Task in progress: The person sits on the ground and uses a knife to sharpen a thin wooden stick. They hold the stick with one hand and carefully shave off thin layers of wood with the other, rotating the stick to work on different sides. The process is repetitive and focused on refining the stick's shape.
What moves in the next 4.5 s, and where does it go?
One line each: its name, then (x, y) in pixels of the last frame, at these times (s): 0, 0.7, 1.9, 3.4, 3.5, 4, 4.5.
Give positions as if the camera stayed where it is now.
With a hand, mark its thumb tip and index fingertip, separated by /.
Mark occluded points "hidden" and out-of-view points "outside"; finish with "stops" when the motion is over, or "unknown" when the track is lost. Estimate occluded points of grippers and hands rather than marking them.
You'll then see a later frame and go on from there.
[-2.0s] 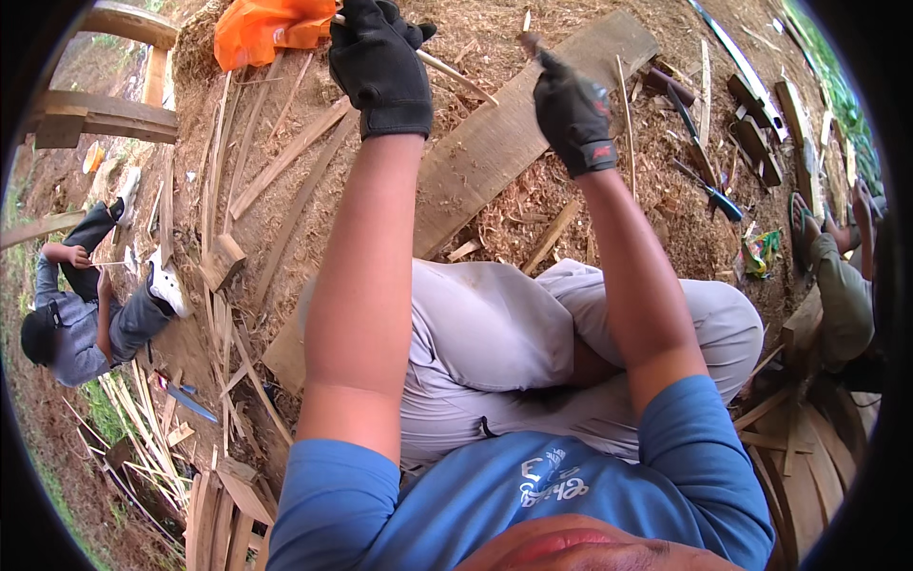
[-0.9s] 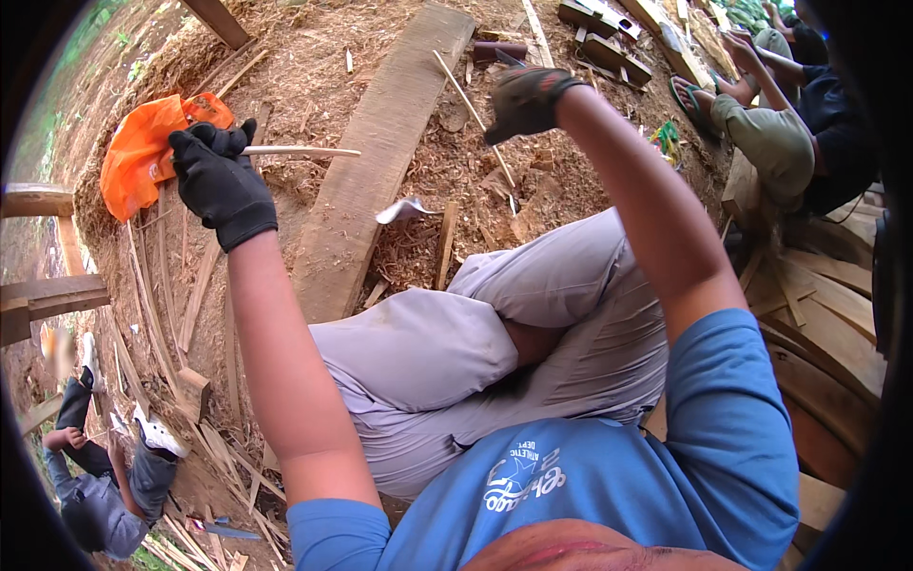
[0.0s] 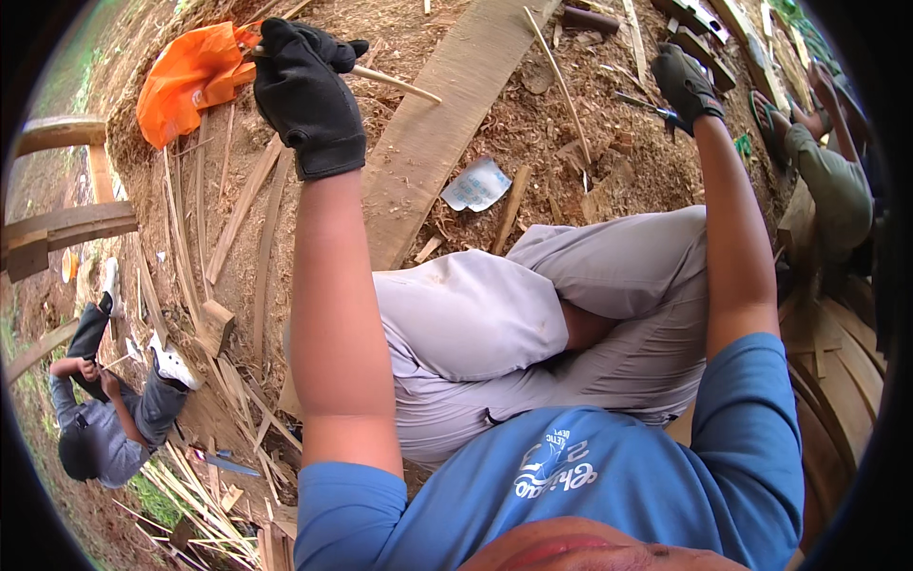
wooden-handled knife: (578, 61) (473, 91) (460, 110) stops
left hand: (275, 23)/(316, 45) (257, 30)/(298, 42) (280, 19)/(331, 31) (337, 13)/(329, 29) (339, 11)/(332, 28) (334, 15)/(331, 33) (335, 20)/(328, 38)
right hand: (654, 57)/(658, 57) (477, 111)/(480, 111) (472, 129)/(473, 127) stops

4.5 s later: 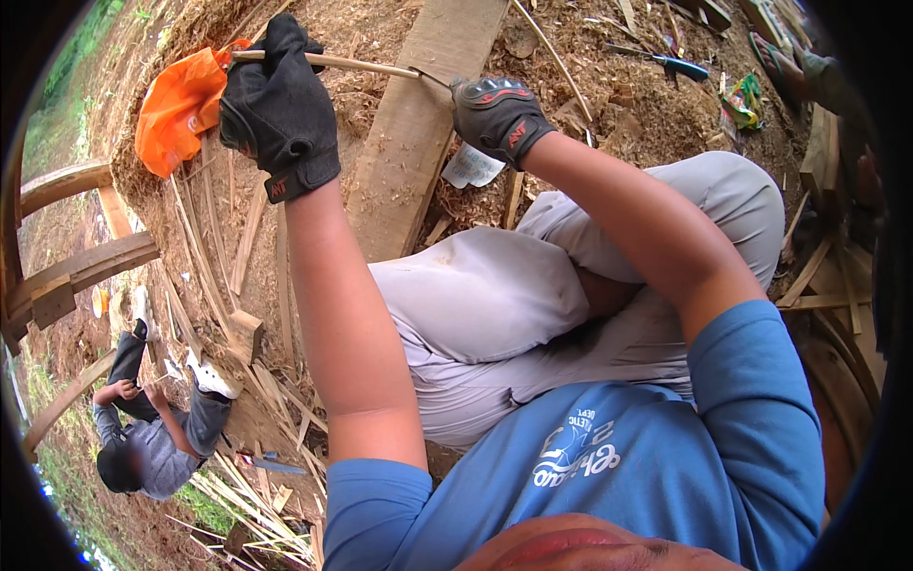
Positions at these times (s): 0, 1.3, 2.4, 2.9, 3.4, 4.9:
thin wooden stick: (327, 60) (326, 61) (333, 59) (312, 81) (284, 95) (329, 133)
piece of sandpaper: (472, 167) (472, 167) (419, 85) (420, 87) (413, 47) (464, 82)
wooden-handled knife: (445, 86) (620, 52) stops
left hand: (291, 27)/(292, 44) (287, 32)/(292, 40) (301, 8)/(312, 35) (205, 61)/(268, 58) (182, 94)/(221, 76) (194, 73)/(228, 59)
right hand: (463, 102)/(468, 102) (481, 143)/(487, 123) (427, 87)/(410, 61) (434, 85)/(415, 73) (441, 60)/(430, 41) (492, 88)/(484, 78)

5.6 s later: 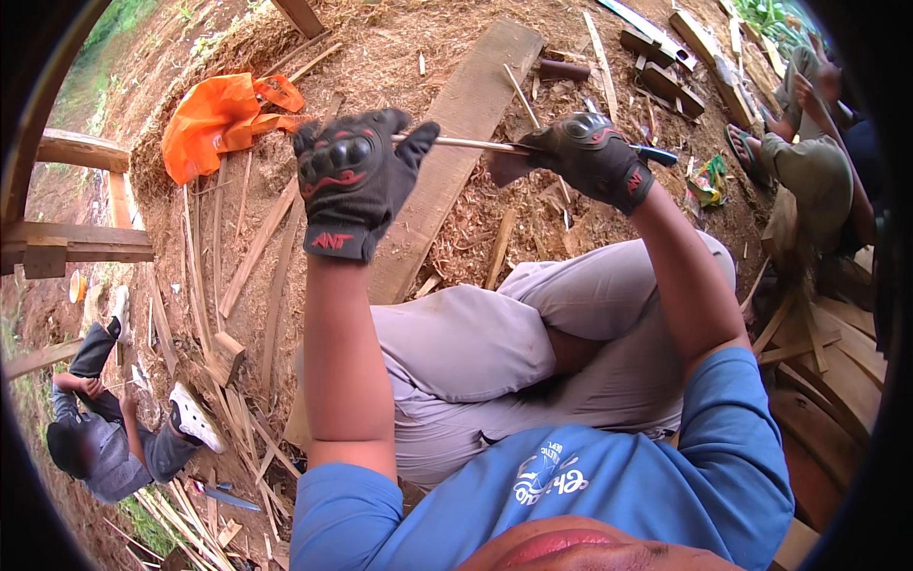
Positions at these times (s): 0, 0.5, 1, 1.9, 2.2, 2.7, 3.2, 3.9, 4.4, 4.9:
thin wooden stick: (445, 141) (440, 291) (449, 277) (451, 303) (455, 301) (467, 301) (461, 332) (481, 322) (513, 254) (526, 257)
piece of sandpaper: (511, 164) (517, 161) (495, 121) (494, 115) (492, 102) (489, 106) (522, 97) (513, 131) (539, 102) (539, 98)
left hand: (422, 128)/(390, 114) (510, 179)/(525, 196) (487, 164)/(511, 183) (492, 167)/(508, 186) (485, 163)/(501, 177) (494, 162)/(498, 176) (516, 163)/(509, 172) (523, 188)/(523, 211) (535, 205)/(541, 214) (537, 221)/(531, 216)
right hand: (532, 158)/(521, 143) (542, 152)/(525, 141) (527, 137)/(503, 119) (512, 134)/(504, 126) (512, 144)/(494, 116) (526, 137)/(494, 124) (511, 111)/(506, 101) (510, 125)/(506, 114) (538, 98)/(529, 87) (532, 114)/(514, 90)

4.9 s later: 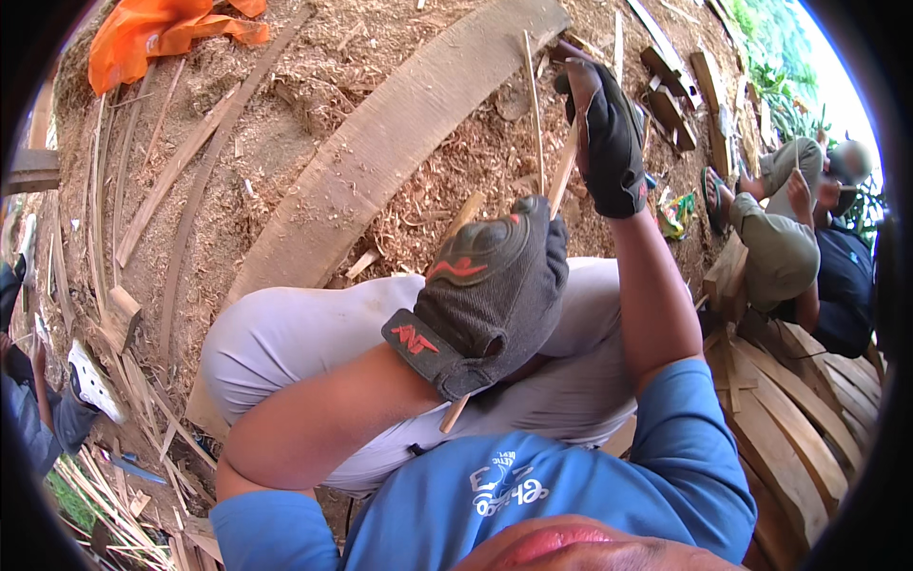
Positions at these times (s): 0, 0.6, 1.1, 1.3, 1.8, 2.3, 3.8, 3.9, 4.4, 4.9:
thin wooden stick: (521, 278) (552, 315) (544, 312) (548, 320) (547, 323) (545, 315) (515, 301) (520, 298) (511, 305) (507, 307)
piece of sandpaper: (582, 94) (596, 148) (601, 111) (599, 100) (607, 120) (625, 115) (651, 129) (621, 129) (601, 125) (601, 117)
left hand: (547, 242)/(537, 230) (580, 254)/(576, 220) (585, 247)/(577, 168) (581, 250)/(571, 169) (574, 251)/(574, 165) (576, 246)/(578, 162) (572, 206)/(577, 153) (568, 213)/(577, 153) stops
right hand: (565, 108)/(557, 74) (555, 142)/(562, 103) (565, 127)/(574, 81) (580, 122)/(580, 80) (598, 111)/(592, 72) (615, 103)/(607, 67) (663, 96)/(621, 96) (623, 113)/(605, 100) (584, 108)/(585, 92) (587, 110)/(584, 72)

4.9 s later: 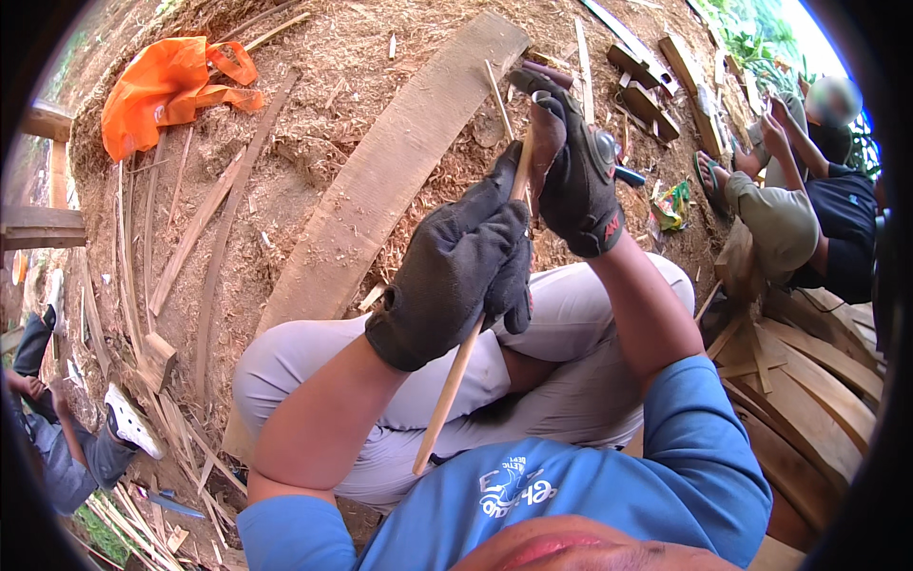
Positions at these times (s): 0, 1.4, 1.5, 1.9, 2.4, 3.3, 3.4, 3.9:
thin wooden stick: (479, 314) (440, 300) (448, 293) (444, 267) (429, 280) (461, 303) (475, 285) (482, 260)
piece of sandpaper: (545, 131) (499, 141) (517, 127) (563, 76) (511, 143) (465, 114) (497, 100) (531, 110)
left hand: (515, 223)/(524, 169) (493, 196)/(515, 160) (485, 200)/(508, 165) (481, 183)/(512, 159) (482, 191)/(496, 155) (490, 197)/(501, 155) (505, 209)/(505, 159) (520, 214)/(510, 165)
right hand: (528, 129)/(523, 94) (499, 145)/(513, 101) (501, 138)/(519, 94) (571, 75)/(560, 71) (528, 134)/(523, 104) (477, 156)/(476, 94) (501, 140)/(501, 93) (548, 115)/(509, 95)

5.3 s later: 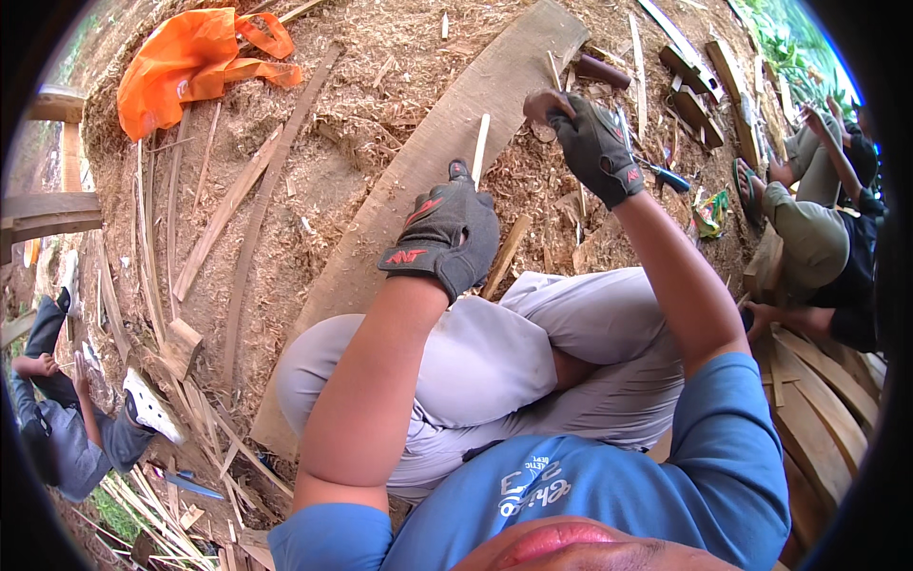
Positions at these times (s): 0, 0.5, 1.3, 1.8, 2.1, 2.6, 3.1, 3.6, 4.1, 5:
thin wooden stick: (469, 200) (460, 206) (451, 210) (446, 209) (436, 214) (431, 188) (431, 196) (456, 181) (455, 167) (411, 134)
piece of sandpaper: (546, 107) (457, 137) (470, 120) (469, 117) (466, 124) (468, 126) (464, 128) (472, 131) (465, 121) (470, 120)
left hand: (479, 199)/(463, 189) (475, 187)/(470, 176) (469, 188)/(470, 175) (468, 186)/(464, 192) (466, 184)/(462, 200) (434, 195)/(427, 210) (435, 188)/(420, 198) (455, 191)/(438, 201) (453, 191)/(441, 190) (412, 14)/(440, 14)
right hand: (558, 113)/(555, 104) (494, 158)/(467, 131) (507, 143)/(471, 117) (497, 154)/(466, 130) (494, 146)/(468, 122) (477, 152)/(452, 126) (480, 158)/(450, 137) (495, 157)/(459, 132) (497, 152)/(465, 123) (477, 127)/(460, 111)

